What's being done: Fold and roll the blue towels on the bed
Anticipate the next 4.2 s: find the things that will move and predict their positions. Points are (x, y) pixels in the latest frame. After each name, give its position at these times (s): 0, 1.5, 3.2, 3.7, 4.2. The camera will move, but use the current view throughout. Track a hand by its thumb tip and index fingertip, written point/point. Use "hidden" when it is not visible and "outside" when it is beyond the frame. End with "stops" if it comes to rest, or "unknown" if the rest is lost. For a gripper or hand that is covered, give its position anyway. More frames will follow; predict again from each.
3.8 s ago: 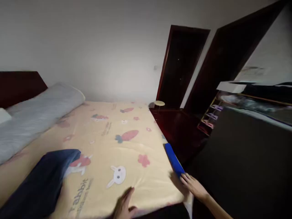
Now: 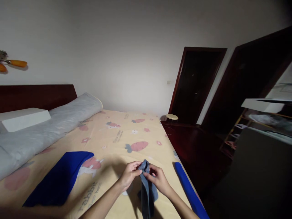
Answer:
grey-blue towel with white lettering: (147, 190) (131, 194) hidden (129, 191) (130, 191)
right hand: (143, 173)/(146, 174) (177, 162)/(178, 166) unknown

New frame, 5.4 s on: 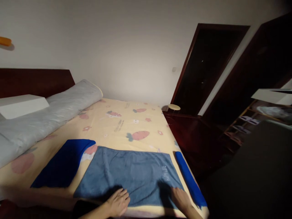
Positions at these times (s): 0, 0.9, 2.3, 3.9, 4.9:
left hand: (126, 207)/(128, 201) (116, 178)/(118, 167) (127, 177)/(130, 168) (120, 156)/(121, 150) (97, 148)/(98, 147)
right hand: (174, 194)/(171, 194) (145, 181)/(144, 175) (135, 181)/(135, 171) (146, 158)/(147, 152) (167, 154)/(166, 153)

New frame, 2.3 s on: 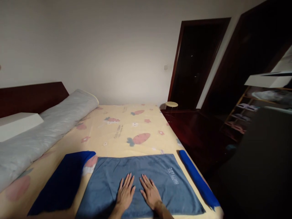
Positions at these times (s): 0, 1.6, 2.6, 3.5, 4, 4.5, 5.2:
left hand: (133, 186)/(134, 175) (122, 164)/(122, 157) (97, 159)/(99, 158) (129, 157)/(129, 158) (127, 155)/(129, 157) (132, 162)/(135, 155) (108, 163)/(106, 157)
right hand: (141, 190)/(139, 178) (150, 162)/(150, 156) (171, 154)/(170, 153) (148, 157)/(144, 153) (148, 156)/(145, 155) (143, 160)/(140, 155) (166, 161)/(169, 155)

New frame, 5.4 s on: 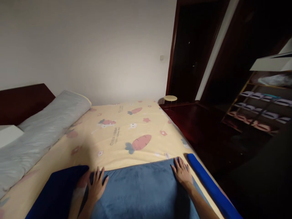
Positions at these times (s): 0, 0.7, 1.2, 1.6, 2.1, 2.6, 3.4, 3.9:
left hand: (107, 178)/(105, 169) (129, 205)/(132, 196) (127, 199)/(132, 194) (108, 204)/(104, 191) (125, 205)/(122, 191) (108, 212)/(106, 198) (134, 212)/(135, 197) unknown
right hand: (171, 166)/(173, 159) (156, 200)/(150, 192) (156, 194)/(150, 188) (173, 190)/(176, 179) (157, 200)/(160, 184) (171, 199)/(171, 185) (149, 208)/(148, 192) (191, 201)/(195, 190)

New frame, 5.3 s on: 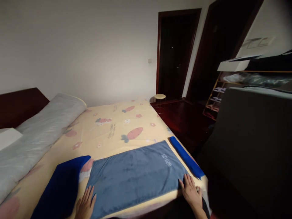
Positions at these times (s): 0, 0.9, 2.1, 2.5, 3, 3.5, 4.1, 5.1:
left hand: (93, 196)/(93, 187) (139, 181)/(139, 171) (105, 182)/(101, 175) (127, 180)/(125, 172) (106, 174)/(103, 168) (125, 166)/(124, 159) (120, 163)/(119, 157) (120, 163)/(118, 158)
right hand: (181, 181)/(183, 176) (143, 178)/(143, 169) (160, 166)/(162, 159) (143, 178)/(143, 169) (158, 160)/(160, 153) (141, 161)/(142, 154) (155, 151)/(157, 146) (142, 156)/(142, 151)

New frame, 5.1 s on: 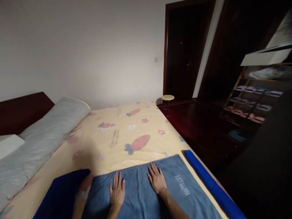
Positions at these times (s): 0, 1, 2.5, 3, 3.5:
left hand: (122, 182)/(120, 173) (103, 181)/(96, 179) (132, 214)/(134, 199) unknown
right hand: (149, 174)/(149, 166) (175, 164)/(177, 157) (145, 213)/(141, 198) (199, 213)/(199, 196) (145, 217)/(145, 206)

